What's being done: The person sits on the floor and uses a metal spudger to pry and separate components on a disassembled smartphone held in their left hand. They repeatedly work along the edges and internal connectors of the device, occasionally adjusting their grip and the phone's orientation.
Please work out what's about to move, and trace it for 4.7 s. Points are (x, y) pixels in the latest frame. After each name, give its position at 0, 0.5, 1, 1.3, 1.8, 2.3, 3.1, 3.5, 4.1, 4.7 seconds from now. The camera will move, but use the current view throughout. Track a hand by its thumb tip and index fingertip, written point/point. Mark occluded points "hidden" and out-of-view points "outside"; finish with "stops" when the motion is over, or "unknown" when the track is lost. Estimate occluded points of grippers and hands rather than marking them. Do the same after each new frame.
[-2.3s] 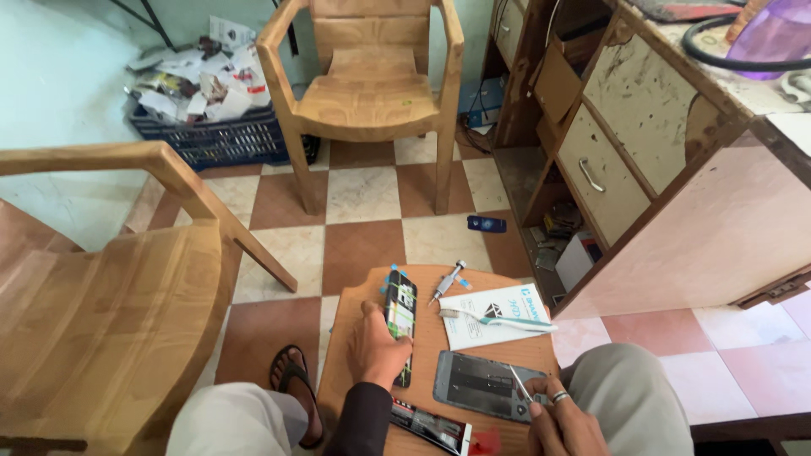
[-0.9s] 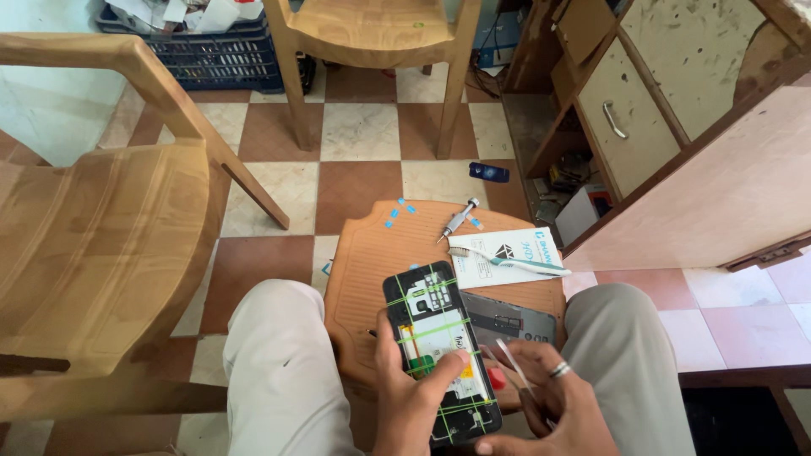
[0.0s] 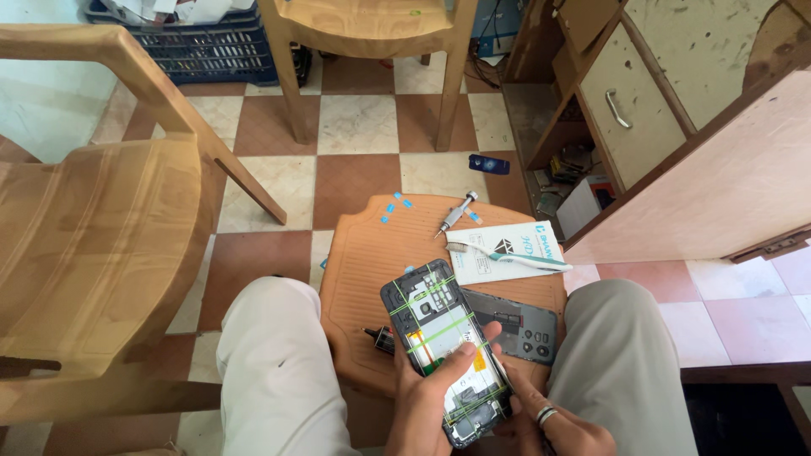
left hand: (469, 339)/(438, 300) (470, 347)/(430, 294) (474, 350)/(440, 294) (479, 360)/(456, 307) (470, 350)/(450, 308) (474, 357)/(446, 302) (469, 339)/(445, 302) (478, 345)/(452, 299) (479, 346)/(455, 305) (484, 348)/(457, 297)
right hand: (522, 399)/(513, 368) (516, 400)/(506, 368) (515, 399)/(506, 364) (517, 400)/(505, 362) (512, 405)/(499, 358) (509, 393)/(497, 352) (516, 393)/(505, 349) stops

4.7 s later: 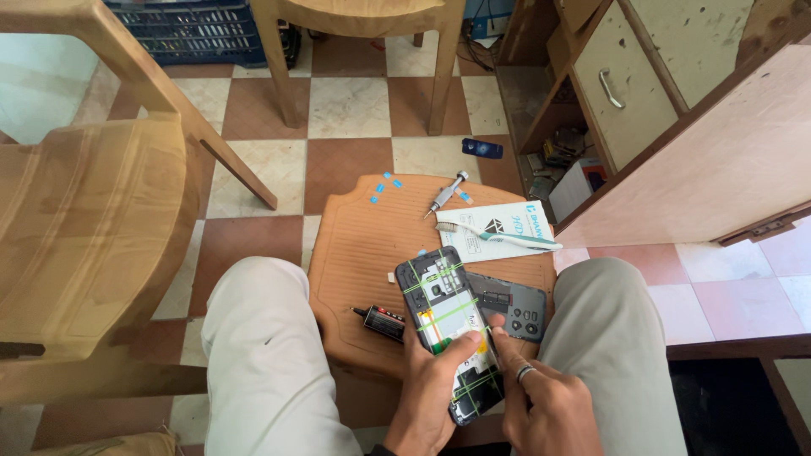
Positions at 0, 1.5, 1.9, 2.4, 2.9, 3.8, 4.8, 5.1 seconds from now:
opened smartphone wrapped in green rubber bands: (450, 334) (440, 350) (432, 352) stops
metal tweezers: (494, 353) (493, 370) (490, 380) (497, 380) (488, 381) (489, 388) (500, 379) (492, 380)
left hand: (476, 332)/(450, 283) (458, 358)/(456, 308) (448, 362)/(446, 302) (445, 367)/(447, 305) (444, 366)/(444, 310) (447, 369)/(453, 315) (448, 366)/(448, 306) (442, 361)/(438, 304)
right hand: (512, 370)/(498, 333) (528, 394)/(499, 362) (509, 403)/(492, 372) (508, 391)/(490, 361) (507, 399)/(498, 374) (525, 410)/(489, 374) (505, 396)/(484, 371) (503, 396)/(490, 368)

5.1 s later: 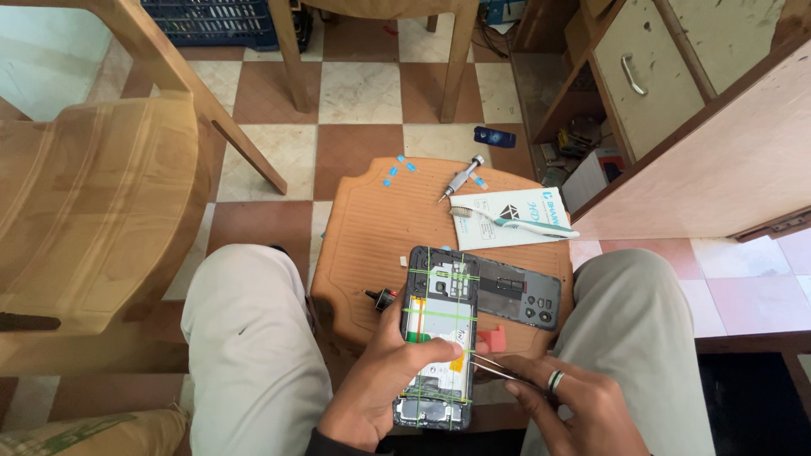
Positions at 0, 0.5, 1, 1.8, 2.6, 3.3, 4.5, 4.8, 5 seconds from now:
right hand: (512, 385)/(499, 356) (524, 390)/(505, 359) (528, 391)/(514, 375) (514, 390)/(510, 360) (522, 391)/(507, 363) (542, 400)/(512, 361) (520, 391)/(523, 366) (521, 393)/(520, 370) (518, 397)/(518, 372)

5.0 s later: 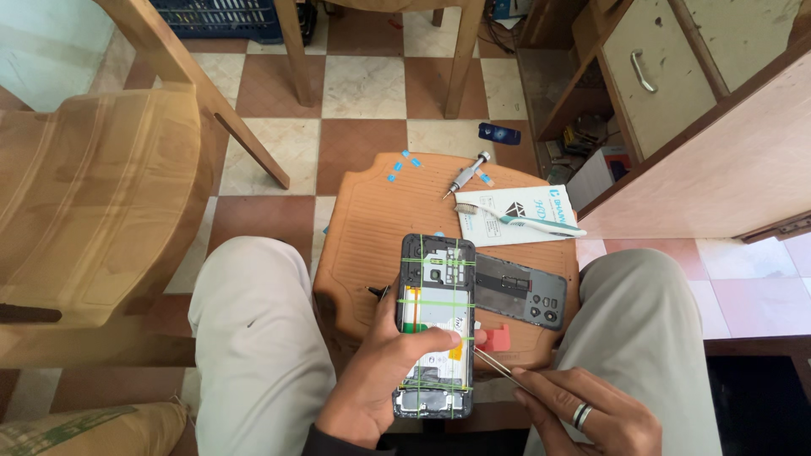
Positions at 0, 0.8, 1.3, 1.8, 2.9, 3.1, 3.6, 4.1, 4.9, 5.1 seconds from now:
opened smartphone wrapped in green rubber bands: (435, 327) (436, 331) (439, 336) (449, 343) (467, 355) (468, 357) (477, 370) (461, 355) (467, 341) (468, 342)
metal tweezers: (503, 369) (503, 369) (509, 377) (520, 398) (571, 368) (575, 369) (591, 358) (570, 365) (550, 373) (549, 373)
left hand: (452, 335)/(445, 278) (454, 342)/(452, 288) (458, 348)/(456, 291) (467, 362)/(478, 301) (496, 368)/(488, 309) (498, 374)/(492, 309) (501, 402)/(505, 332) (490, 373)/(485, 308) (494, 349)/(478, 298) (494, 350)/(479, 301)
right hand: (521, 393)/(521, 369) (538, 395)/(527, 369) (533, 381)/(530, 386) (537, 394)/(538, 419) (572, 336)/(547, 349) (580, 331)/(550, 348) (610, 314)/(572, 364) (569, 339)/(548, 330) (498, 444)/(512, 354) (498, 442)/(516, 357)

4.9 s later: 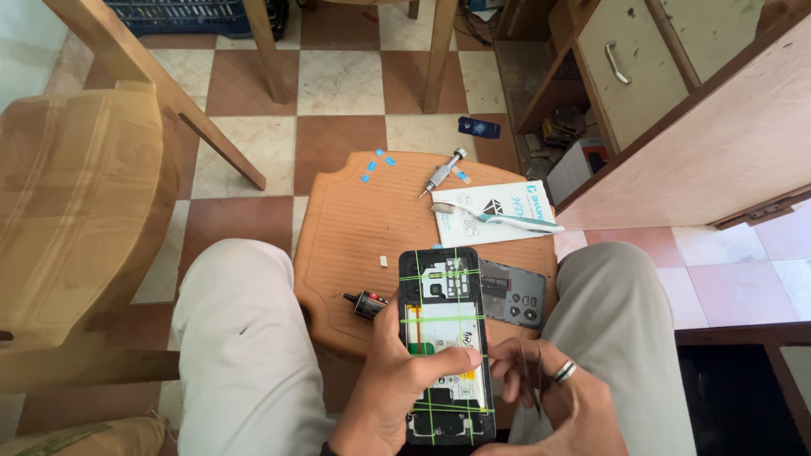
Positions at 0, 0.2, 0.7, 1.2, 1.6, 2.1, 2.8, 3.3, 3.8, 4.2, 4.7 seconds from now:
opened smartphone wrapped in green rubber bands: (446, 347) (447, 349) (436, 340) (433, 335) (429, 335) (426, 334) (433, 338) (436, 348) (417, 336) (421, 337) (429, 339)
metal tweezers: (531, 375) (531, 375) (523, 376) (510, 353) (502, 350) (484, 360) (478, 345) (507, 330) (474, 353) (474, 352) (477, 344)
left hand: (473, 355)/(456, 302) (473, 356)/(457, 305) (464, 350)/(456, 305) (457, 338)/(446, 285) (457, 338)/(460, 298) (459, 328)/(458, 298) (461, 335)/(455, 290) (462, 347)/(463, 305) (445, 337)/(443, 294) (452, 337)/(447, 293) (464, 335)/(457, 292)
right hand: (480, 451)/(494, 357) (480, 448)/(497, 360) (476, 422)/(489, 346) (514, 375)/(510, 336) (509, 375)/(511, 332) (508, 388)/(492, 346) (508, 398)/(485, 341) (518, 365)/(512, 323) (502, 386)/(483, 352) (498, 385)/(480, 347) (504, 390)/(483, 332)

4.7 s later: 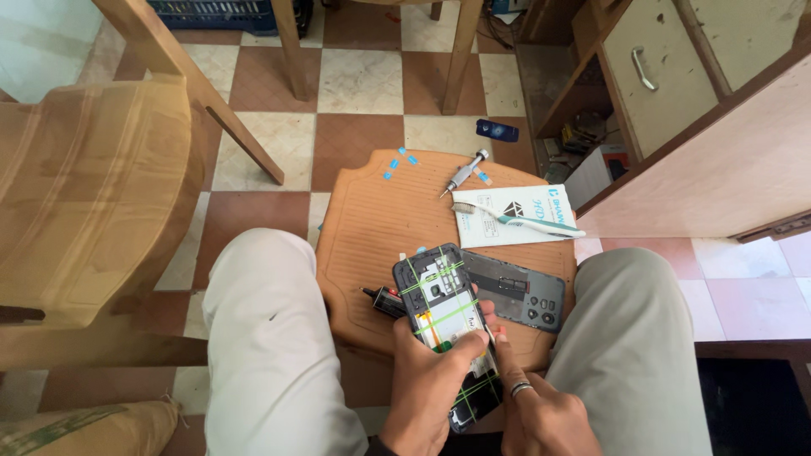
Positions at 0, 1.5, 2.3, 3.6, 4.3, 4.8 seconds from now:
opened smartphone wrapped in green rubber bands: (447, 337) (430, 345) (427, 347) (424, 335) (421, 336) (427, 345)
metal tweezers: (493, 345) (492, 360) (488, 358) (482, 348) (482, 350) (493, 365)
left hand: (483, 334)/(476, 291) (455, 360)/(460, 314) (446, 358)/(460, 318) (448, 335)/(450, 318) (446, 335)/(449, 318) (454, 348)/(455, 322)
right hand: (520, 391)/(500, 332) (542, 396)/(512, 351) (535, 395)/(497, 339) (517, 371)/(496, 340) (539, 389)/(502, 343) (520, 379)/(521, 386)

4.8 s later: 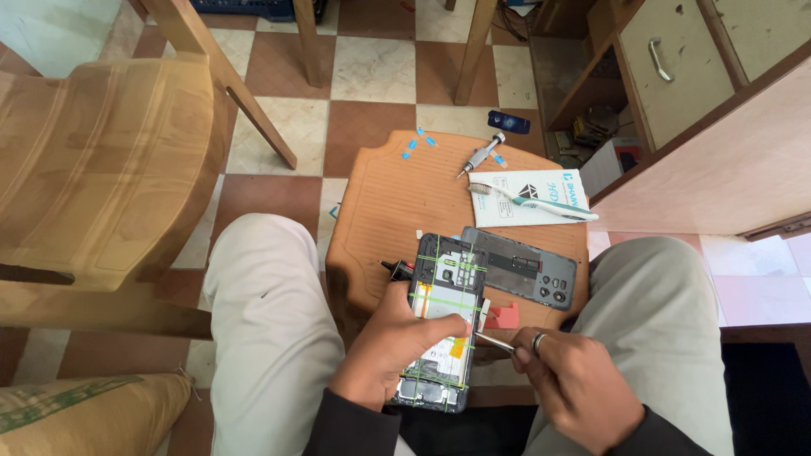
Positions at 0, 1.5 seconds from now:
right hand: (528, 358)/(529, 365) (533, 365)/(511, 333)

